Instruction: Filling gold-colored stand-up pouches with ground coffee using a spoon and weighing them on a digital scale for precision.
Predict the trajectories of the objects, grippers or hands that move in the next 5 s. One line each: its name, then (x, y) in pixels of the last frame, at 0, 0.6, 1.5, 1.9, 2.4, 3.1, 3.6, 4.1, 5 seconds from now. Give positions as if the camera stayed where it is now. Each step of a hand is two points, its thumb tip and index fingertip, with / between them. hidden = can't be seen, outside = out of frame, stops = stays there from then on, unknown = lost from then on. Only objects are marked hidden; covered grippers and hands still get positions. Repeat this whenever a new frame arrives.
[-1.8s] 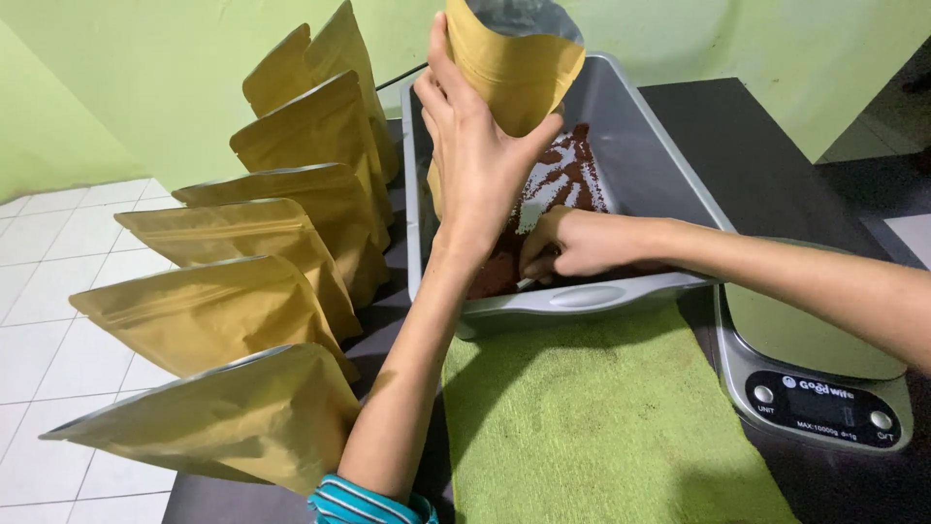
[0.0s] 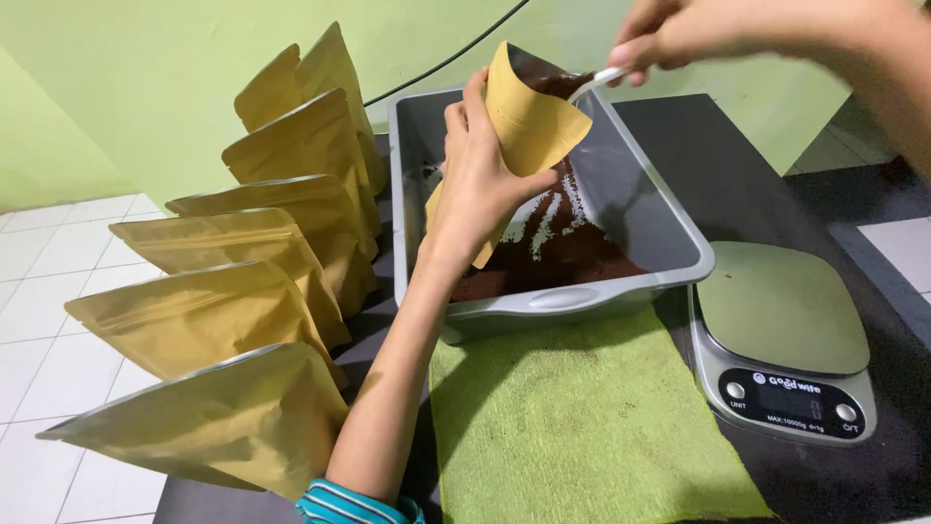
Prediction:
gold stand-up pouch: (519, 146) (459, 100) (456, 92) (459, 95) (454, 98) (506, 146) (525, 155) (486, 129) (471, 110)
white plastic spoon: (585, 87) (605, 41) (498, 292) (500, 291) (538, 261) (659, 99) (578, 102) (613, 23) (618, 250)
left hand: (555, 178)/(485, 70) (516, 107)/(378, 43) (509, 96)/(366, 29) (510, 102)/(375, 32) (507, 100)/(367, 31) (541, 173)/(468, 85) (553, 190)/(500, 91) (526, 141)/(431, 68) (516, 117)/(405, 50)
right hand: (599, 62)/(611, 88) (640, 68)/(631, 77) (513, 279)/(499, 291) (513, 281)/(502, 292) (558, 247)/(564, 266) (714, 85)/(704, 100) (605, 93)/(605, 101) (668, 47)/(665, 54) (613, 222)/(629, 217)

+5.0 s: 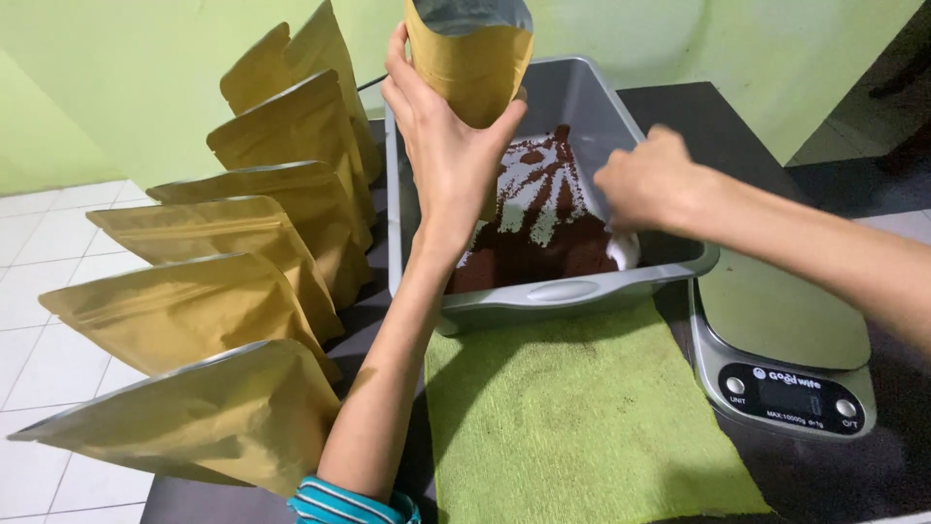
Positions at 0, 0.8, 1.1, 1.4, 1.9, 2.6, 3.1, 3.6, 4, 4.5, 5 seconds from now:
gold stand-up pouch: (474, 93) (477, 95) (477, 94) (478, 95) (491, 116) (531, 149) (496, 120) (444, 81) (452, 84) (470, 89) (471, 93)
white plastic spoon: (621, 242) (491, 281) (502, 274) (539, 254) (630, 171) (603, 86) (588, 11) (539, 220) (494, 283) (503, 286) (512, 272)
left hand: (521, 102)/(405, 27) (526, 106)/(412, 29) (523, 104)/(409, 31) (525, 102)/(406, 30) (531, 135)/(440, 56) (557, 190)/(512, 84) (539, 138)/(446, 60) (494, 85)/(351, 16) (501, 87)/(368, 17) (517, 101)/(399, 28) (518, 104)/(406, 31)
right hand: (617, 213)/(633, 208) (512, 266)/(496, 274) (531, 257)/(538, 271) (560, 239)/(560, 256) (673, 150)/(655, 161) (639, 61)/(641, 87) (644, 22)/(638, 25) (576, 219)/(572, 218) (508, 269)/(494, 283) (516, 273)/(513, 288) (536, 259)/(544, 272)

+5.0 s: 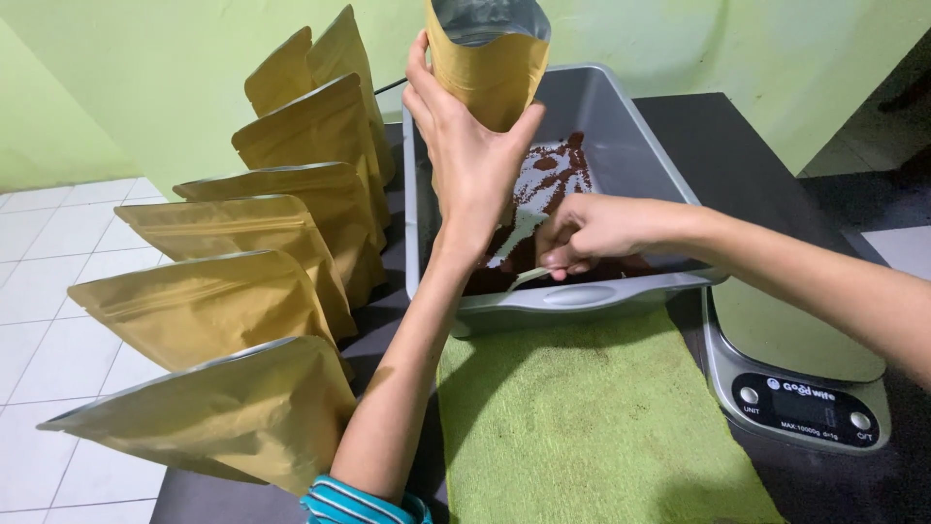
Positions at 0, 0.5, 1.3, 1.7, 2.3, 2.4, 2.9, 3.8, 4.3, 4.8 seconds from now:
gold stand-up pouch: (490, 99) (497, 109) (541, 147) (545, 149) (507, 126) (491, 105) (462, 91) (476, 98) (480, 99) (482, 102)
white plastic spoon: (524, 277) (609, 222) (679, 72) (610, 98) (608, 53) (577, 108) (529, 222) (556, 241) (584, 273) (501, 287)
left hand: (536, 110)/(428, 38) (539, 120)/(433, 47) (569, 183)/(515, 87) (576, 186)/(522, 88) (545, 140)/(448, 66) (535, 119)/(422, 49) (513, 97)/(367, 34) (521, 100)/(386, 31) (526, 103)/(392, 31) (530, 106)/(399, 29)
right hand: (548, 264)/(555, 277) (652, 212)/(646, 231) (724, 66)/(729, 89) (648, 82)/(648, 101) (651, 64)/(644, 69) (632, 118)/(620, 117) (550, 202)/(548, 207) (625, 229)/(588, 226) (590, 254)/(598, 255) (518, 272)/(502, 281)

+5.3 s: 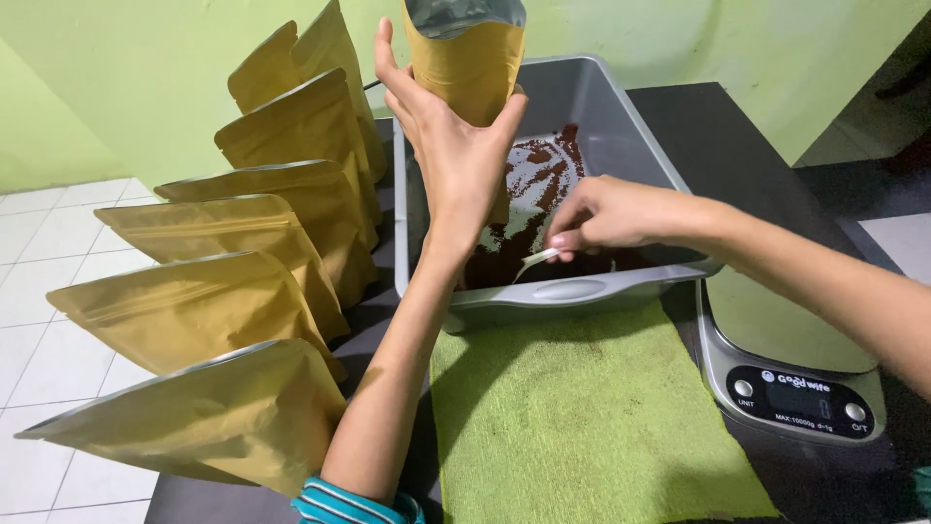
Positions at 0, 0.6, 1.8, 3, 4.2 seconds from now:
gold stand-up pouch: (473, 96) (499, 117) (481, 114) (454, 93) (482, 114)
white plastic spoon: (529, 262) (646, 150) hidden (503, 262) (601, 205)
left hand: (517, 97)/(389, 24) (540, 128)/(438, 33) (524, 121)/(395, 44) (500, 93)/(351, 31) (520, 122)/(410, 32)
right hand: (552, 246)/(553, 263) (695, 142)/(681, 151) unknown

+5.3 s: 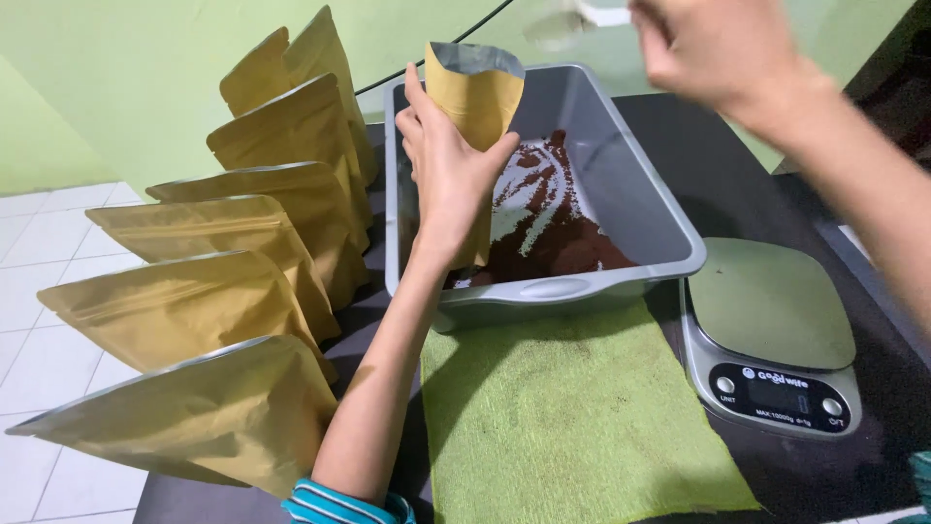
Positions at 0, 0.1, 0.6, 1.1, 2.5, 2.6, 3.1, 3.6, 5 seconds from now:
gold stand-up pouch: (474, 131) (471, 124) (472, 126) (465, 115) (443, 103) (442, 104) (450, 107) (459, 115) (469, 124)
white plastic spoon: (571, 88) (569, 79) (566, 167) (552, 172) (573, 275) (540, 281) (487, 283) (562, 235) (589, 139)
left hand: (516, 137)/(406, 68) (515, 132)/(396, 64) (519, 136)/(398, 64) (509, 123)/(379, 49) (484, 106)/(353, 36) (485, 106)/(349, 37) (493, 105)/(360, 37) (500, 113)/(377, 37) (513, 131)/(418, 66)

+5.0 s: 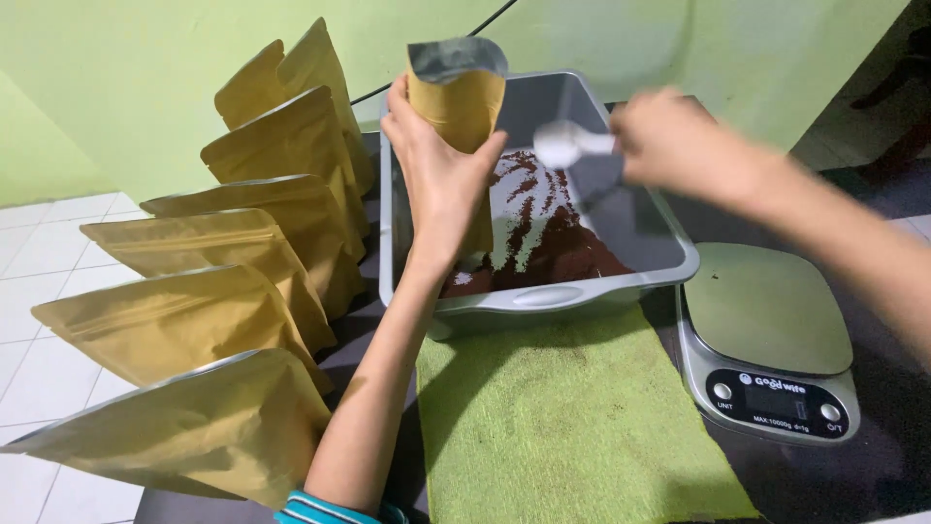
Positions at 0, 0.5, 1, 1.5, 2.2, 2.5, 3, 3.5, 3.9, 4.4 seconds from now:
gold stand-up pouch: (461, 131) (456, 125) (456, 125) (453, 123) (499, 161) (503, 164) (486, 149) (590, 146) (628, 242) (616, 351)
white plastic spoon: (582, 144) (605, 222) (483, 276) (515, 275) (637, 74) (550, 98) (617, 239) (677, 273) hidden hidden
left hand: (505, 138)/(409, 75) (498, 126)/(398, 67) (500, 128)/(398, 67) (497, 128)/(396, 68) (536, 177)/(469, 94) (541, 183)/(482, 106) (527, 155)/(457, 89) (651, 162)/(540, 56) (779, 318)/(607, 179) (629, 436)/(576, 336)
right hand: (630, 149)/(633, 154) (632, 188)/(627, 199) (503, 285)/(513, 290) (537, 262)/(538, 274) (710, 65)/(688, 74) (631, 83)/(592, 79) (655, 227)/(634, 223) (608, 303)/(634, 194) (646, 390)/(689, 350) (677, 402)/(663, 390)

